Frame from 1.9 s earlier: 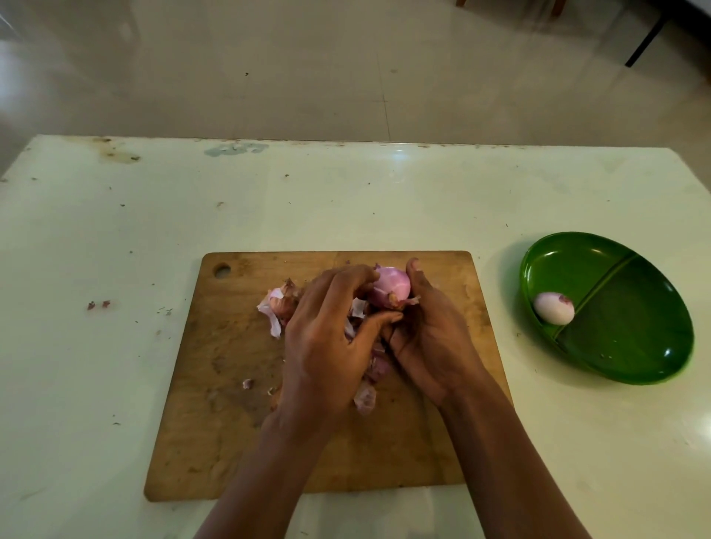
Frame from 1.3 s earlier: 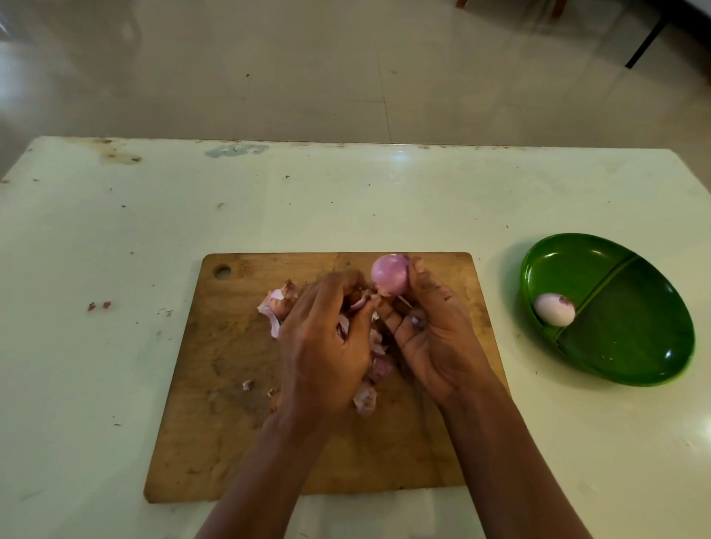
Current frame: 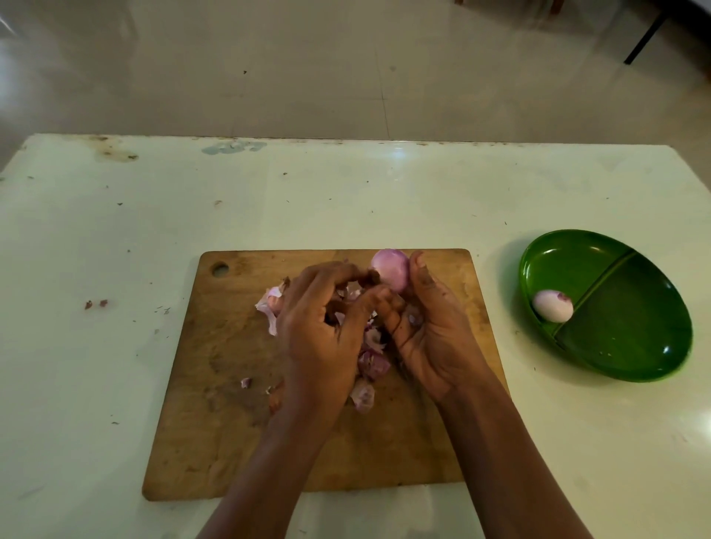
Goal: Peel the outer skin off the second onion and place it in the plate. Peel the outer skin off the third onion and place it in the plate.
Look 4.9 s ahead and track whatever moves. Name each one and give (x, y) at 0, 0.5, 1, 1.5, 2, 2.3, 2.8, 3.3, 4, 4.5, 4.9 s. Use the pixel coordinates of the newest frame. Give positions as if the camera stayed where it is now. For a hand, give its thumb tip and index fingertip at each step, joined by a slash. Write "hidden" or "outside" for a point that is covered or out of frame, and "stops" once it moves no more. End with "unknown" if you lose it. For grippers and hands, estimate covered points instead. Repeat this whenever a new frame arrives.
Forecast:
purple peeled onion: (390, 270) (391, 266) (394, 263) (482, 253) (559, 271) (539, 269) (584, 283) stops
onion with orange-brown skin: (285, 299) (285, 299) (285, 299) (285, 299) (285, 299) (285, 299) (285, 299) (285, 299) (331, 280) (351, 277) (348, 274)
left hand: (376, 281)/(363, 265) (377, 292)/(352, 258) (373, 293)/(352, 270) (354, 278)/(354, 264) (331, 280)/(334, 264) (326, 278)/(327, 263) (301, 281)/(322, 280) (203, 260)/(205, 247) (272, 242)/(281, 237) (337, 265)/(338, 254) (341, 274)/(336, 265)
right hand: (409, 265)/(380, 259) (407, 274)/(387, 241) (406, 270)/(398, 244) (461, 257)/(482, 230) (541, 274)/(552, 247) (536, 276)/(548, 247) (503, 250)/(525, 218) (306, 291)/(311, 254) (306, 295)/(339, 257) (338, 298)/(345, 261) (338, 296)/(341, 253)

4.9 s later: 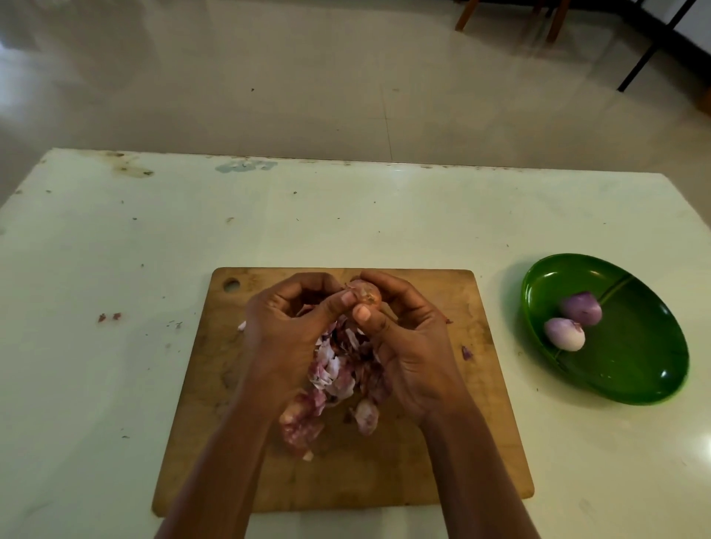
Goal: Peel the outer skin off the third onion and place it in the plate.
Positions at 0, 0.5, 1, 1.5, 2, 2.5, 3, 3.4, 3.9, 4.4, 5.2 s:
onion with orange-brown skin: (362, 297) (370, 297) (398, 283) (383, 288) (401, 288) (401, 306) (392, 309) (383, 292) (398, 287) (384, 300) (396, 290)
left hand: (355, 297)/(350, 288) (346, 288)/(351, 290) (350, 283)/(353, 273) (374, 305)/(370, 288) (366, 290)/(361, 283) (397, 315)/(387, 293) (384, 306)/(374, 298) (354, 291)/(354, 286) (385, 301)/(370, 286) (392, 321)/(369, 297) (388, 309)/(368, 306)
right hand: (353, 317)/(354, 275) (349, 318)/(369, 281) (416, 278)/(393, 272) (392, 287)/(383, 279) (421, 276)/(391, 269) (419, 270)/(388, 301) (411, 275)/(386, 304) (392, 294)/(386, 269) (423, 274)/(388, 276) (413, 282)/(366, 289) (418, 283)/(393, 284)

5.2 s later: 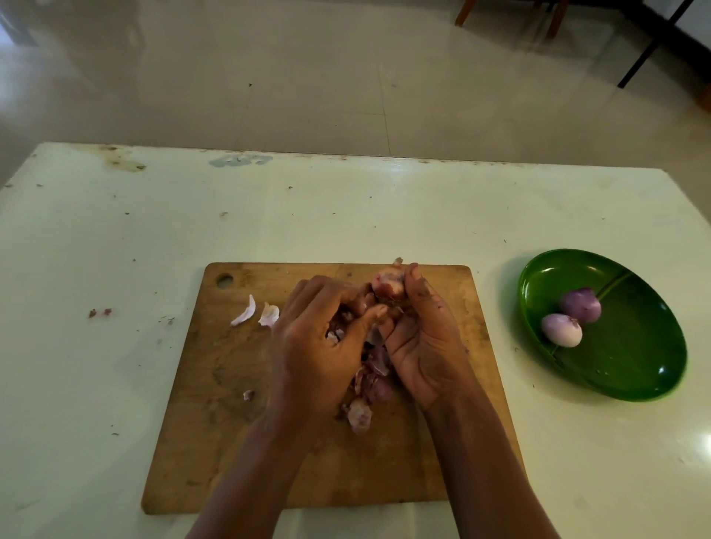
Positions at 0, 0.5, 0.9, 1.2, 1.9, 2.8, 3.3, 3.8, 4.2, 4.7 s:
onion with orange-brown skin: (389, 284) (375, 290) (372, 290) (372, 285) (387, 282) (383, 288) (384, 292) (373, 299) (378, 292) (369, 291)
left hand: (381, 304)/(361, 300) (379, 311)/(363, 285) (374, 306)/(357, 300) (373, 298)/(362, 276) (361, 289)/(356, 276) (343, 291)/(338, 285) (352, 287)/(344, 271) (367, 289)/(362, 280) (347, 286)/(347, 275) (314, 282)/(313, 276)
right hand: (412, 276)/(387, 278) (389, 285)/(366, 282) (386, 283)/(363, 283) (391, 278)/(364, 281) (409, 276)/(379, 269) (403, 275)/(367, 273) (391, 273)/(355, 266) (390, 276)/(348, 287) (398, 274)/(361, 285) (386, 278)/(347, 283)

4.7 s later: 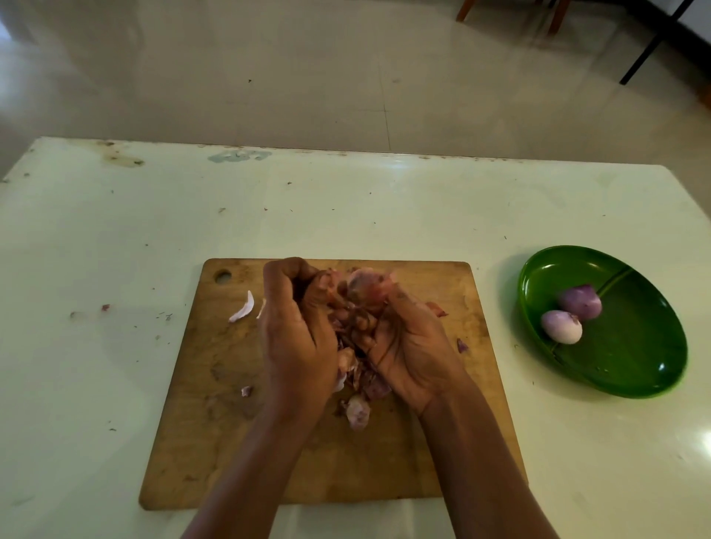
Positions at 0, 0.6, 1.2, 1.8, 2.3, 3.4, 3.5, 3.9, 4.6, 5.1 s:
onion with orange-brown skin: (369, 288) (375, 286) (374, 287) (374, 296) (366, 294) (367, 294) (368, 295) (365, 287) (357, 291) (384, 276)
left hand: (313, 278)/(312, 272) (365, 294)/(358, 280) (357, 277)/(355, 259) (363, 293)/(357, 283) (345, 286)/(354, 288) (357, 282)/(349, 280) (357, 286)/(349, 283) (346, 281)/(350, 283) (332, 275)/(348, 287) (330, 276)/(321, 263)
right hand: (386, 275)/(346, 279) (388, 275)/(360, 271) (368, 305)/(363, 267) (356, 325)/(366, 283) (351, 322)/(360, 282) (352, 319)/(363, 284) (353, 321)/(361, 286) (359, 304)/(355, 265) (341, 315)/(356, 281) (401, 273)/(378, 263)

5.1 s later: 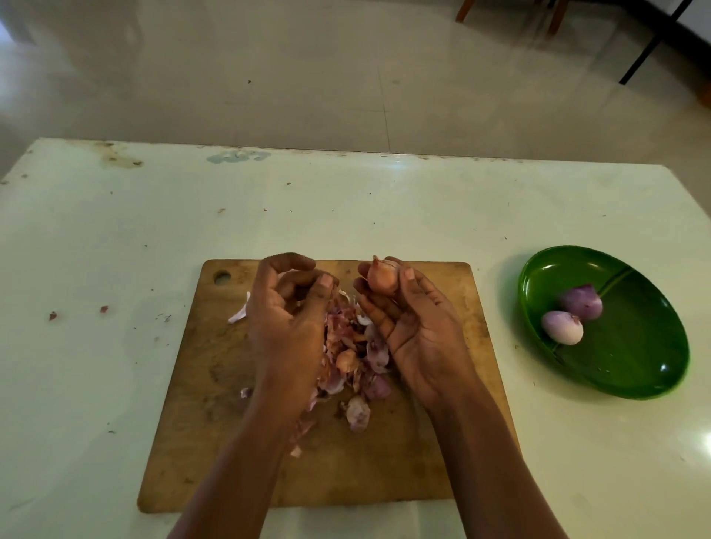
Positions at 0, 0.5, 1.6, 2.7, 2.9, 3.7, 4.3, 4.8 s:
onion with orange-brown skin: (383, 277) (388, 298) (388, 284) (381, 293) (378, 291) (384, 292) (385, 293) (378, 291)
left hand: (329, 277)/(320, 264) (396, 308)/(383, 287) (358, 279)/(358, 280) (378, 302)/(365, 285) (373, 302)/(360, 284) (366, 297)/(366, 285) (370, 302)/(370, 279) (354, 286)/(362, 280)
right hand: (401, 274)/(378, 264) (402, 262)/(366, 289) (380, 296)/(390, 270) (408, 279)/(369, 282) (400, 282)/(369, 282) (376, 318)/(383, 269) (418, 282)/(372, 279) (394, 286)/(368, 278)

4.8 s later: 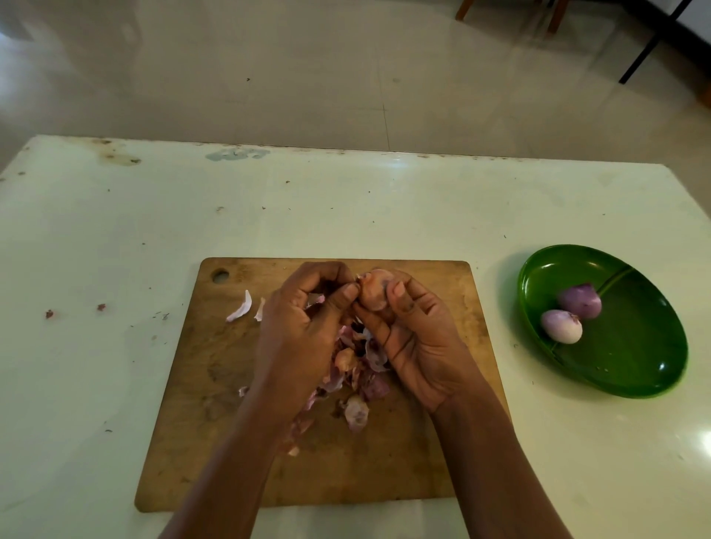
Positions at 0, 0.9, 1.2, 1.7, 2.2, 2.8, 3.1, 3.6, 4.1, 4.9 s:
onion with orange-brown skin: (377, 289) (379, 280) (373, 282) (371, 284) (373, 286) (374, 283) (374, 279) (372, 287) (369, 283) (360, 290)
left hand: (352, 284)/(360, 278) (368, 288)/(357, 279) (364, 287)/(354, 268) (364, 288)/(354, 274) (361, 293)/(352, 278) (367, 291)/(371, 287) (369, 284)/(356, 269) (364, 296)/(354, 278) (377, 295)/(356, 270) (347, 284)/(346, 275)
right hand: (392, 285)/(366, 276) (394, 286)/(379, 262) (379, 298)/(374, 261) (378, 304)/(375, 268) (378, 308)/(378, 271) (379, 303)/(376, 267) (380, 297)/(372, 257) (379, 307)/(369, 263) (387, 292)/(362, 265) (370, 296)/(357, 270)

